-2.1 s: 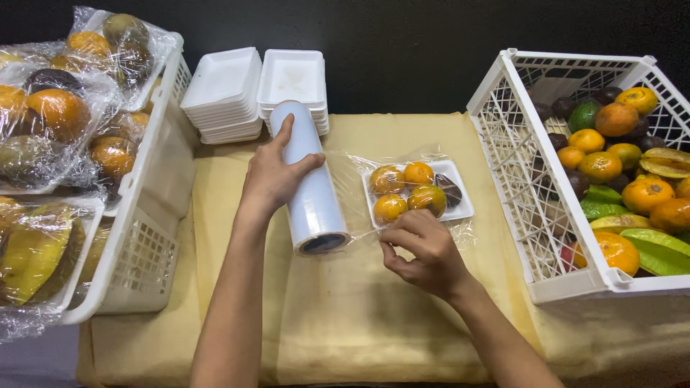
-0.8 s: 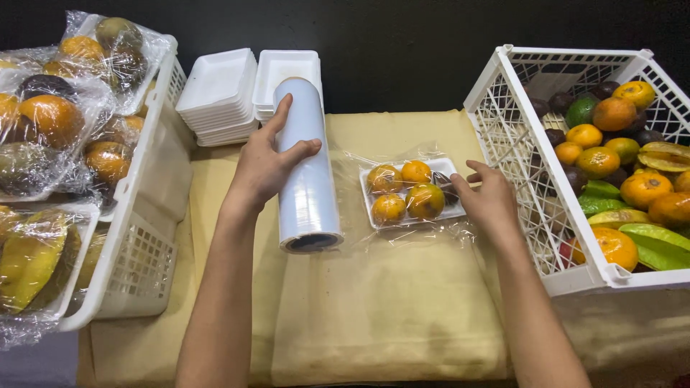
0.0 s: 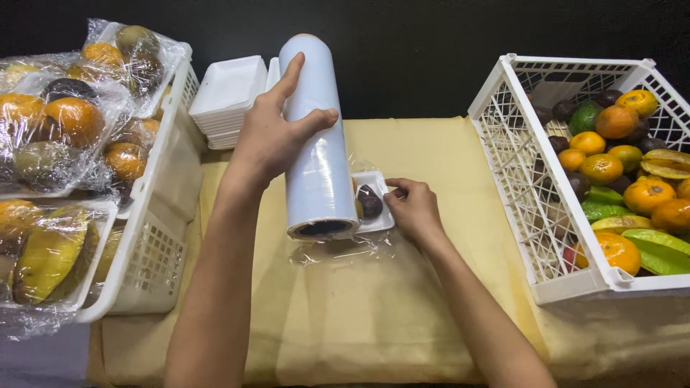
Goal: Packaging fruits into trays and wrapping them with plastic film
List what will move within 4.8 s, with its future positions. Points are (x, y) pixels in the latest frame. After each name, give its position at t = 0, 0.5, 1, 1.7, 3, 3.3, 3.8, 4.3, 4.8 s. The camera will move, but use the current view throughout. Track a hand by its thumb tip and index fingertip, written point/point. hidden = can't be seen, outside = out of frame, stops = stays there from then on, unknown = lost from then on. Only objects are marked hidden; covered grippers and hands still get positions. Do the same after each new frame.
roll of plastic film: (316, 138) (323, 149) (357, 157) (424, 180) (439, 188) stops
white tray of oranges and dark fruit: (350, 205) (327, 215) (327, 215) (335, 209) stops
left hand: (330, 114)/(301, 55) (338, 131)/(308, 80) (330, 176)/(317, 143) (352, 206)/(334, 171) (399, 190)/(405, 168) (384, 189)/(420, 170) (384, 188)/(419, 173) (391, 188)/(416, 170) (424, 195)/(422, 190)
right hand: (390, 196)/(382, 184) (341, 122)/(341, 114) (350, 140)/(353, 134) (408, 172)/(431, 142) (435, 178)/(431, 154) (441, 175)/(435, 153) (434, 181)/(429, 169) (428, 195)/(429, 192) (441, 170)/(448, 146)

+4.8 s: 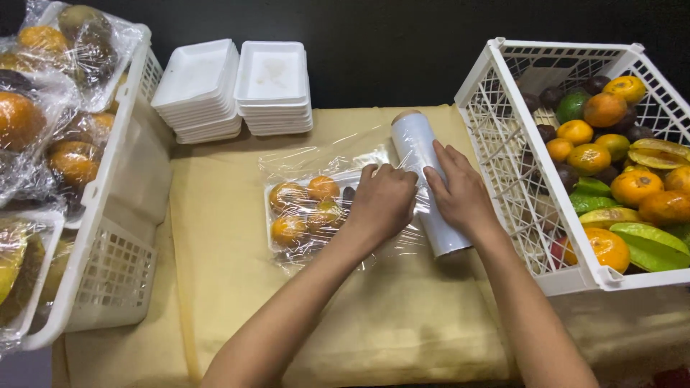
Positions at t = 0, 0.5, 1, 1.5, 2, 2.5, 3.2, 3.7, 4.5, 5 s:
roll of plastic film: (430, 183) (431, 185) (430, 187) (431, 186) (434, 186) (440, 185) (440, 182) (445, 181) (437, 183) (458, 179)
left hand: (410, 194)/(408, 188) (402, 209)/(405, 208) (412, 224)/(412, 221) (412, 242)/(412, 241) (391, 269)/(391, 263) (405, 181)/(409, 167) (380, 154)/(379, 149) (396, 136)/(398, 140) (347, 119)/(355, 117) (380, 111)/(380, 99)
right hand: (428, 168)/(434, 141) (420, 171)/(426, 145) (422, 172)/(427, 145) (425, 173)/(421, 148) (427, 171)/(424, 148) (431, 167)/(428, 144) (433, 171)/(428, 146) (432, 170)/(430, 146) (432, 172)/(427, 149) (475, 166)/(464, 149)

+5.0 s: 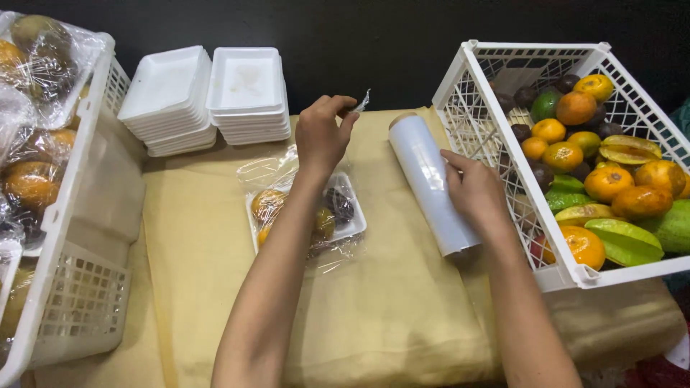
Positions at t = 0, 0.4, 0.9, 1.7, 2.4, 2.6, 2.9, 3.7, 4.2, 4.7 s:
roll of plastic film: (433, 183) (456, 180) stops
white tray of oranges and dark fruit: (305, 216) (305, 216) (307, 216) (308, 218) (306, 218) (306, 217) (304, 219) (313, 227) (310, 239) (308, 240)
left hand: (355, 116)/(354, 104) (330, 121)/(334, 91) (345, 164)/(333, 163) (352, 169)/(344, 172) (343, 152)/(345, 153) (324, 160)/(351, 138) (334, 160)/(348, 169) (277, 189)/(277, 170) (270, 200)/(273, 184) (293, 220)/(289, 187)
right hand: (452, 168)/(441, 151) (365, 190)/(361, 157) (388, 197)/(390, 210) (395, 211)/(394, 217) (378, 222)/(382, 226) (365, 236)/(375, 216) (398, 204)/(395, 179) (345, 234)/(361, 179) (336, 188)/(339, 194) (345, 185)/(340, 173)

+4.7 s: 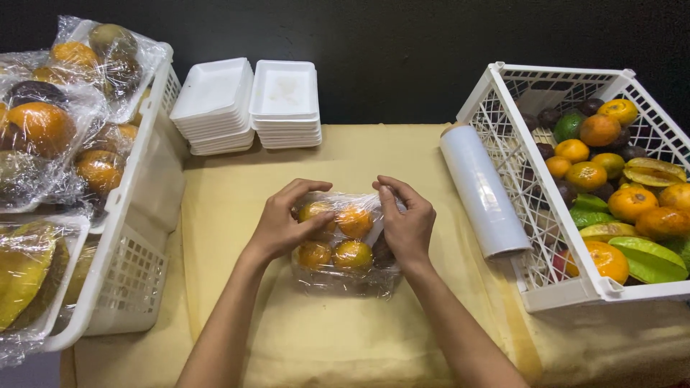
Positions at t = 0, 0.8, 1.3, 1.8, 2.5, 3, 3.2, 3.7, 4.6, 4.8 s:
white tray of oranges and dark fruit: (345, 237) (357, 244) (384, 202) (377, 202) (367, 233) stops
left hand: (333, 217)/(331, 187) (353, 212)/(352, 186) (337, 207)/(329, 197) (354, 208)/(339, 192) (345, 217)/(334, 189) (349, 219)/(345, 197) (351, 217)/(348, 192) (344, 190)/(346, 201) (339, 191)/(342, 202) (339, 192)/(341, 204)
right hand: (382, 188)/(378, 177) (347, 240)/(356, 199) (401, 188)/(410, 179) (409, 198)/(411, 201) (388, 204)/(386, 193) (392, 192)/(391, 192) (402, 191)/(400, 194) (407, 190)/(406, 191) (411, 200)/(406, 202) (411, 200)/(408, 199)

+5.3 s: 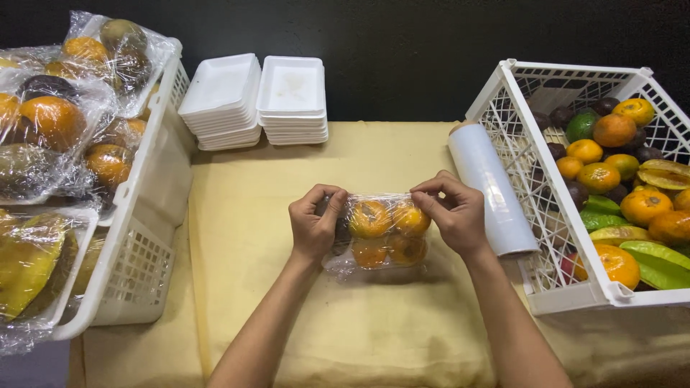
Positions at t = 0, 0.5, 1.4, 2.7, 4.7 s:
white tray of oranges and dark fruit: (375, 233) (377, 234) (373, 236) (38, 139) outside
left hand: (345, 190)/(346, 199) (341, 195)/(357, 193) (323, 208)/(344, 206) (123, 233)/outside (139, 314)/(129, 293)
right hand: (413, 195)/(412, 190) (420, 194)/(419, 189) (424, 191)/(402, 192) (219, 141)/(191, 106) (163, 46)/(142, 11)

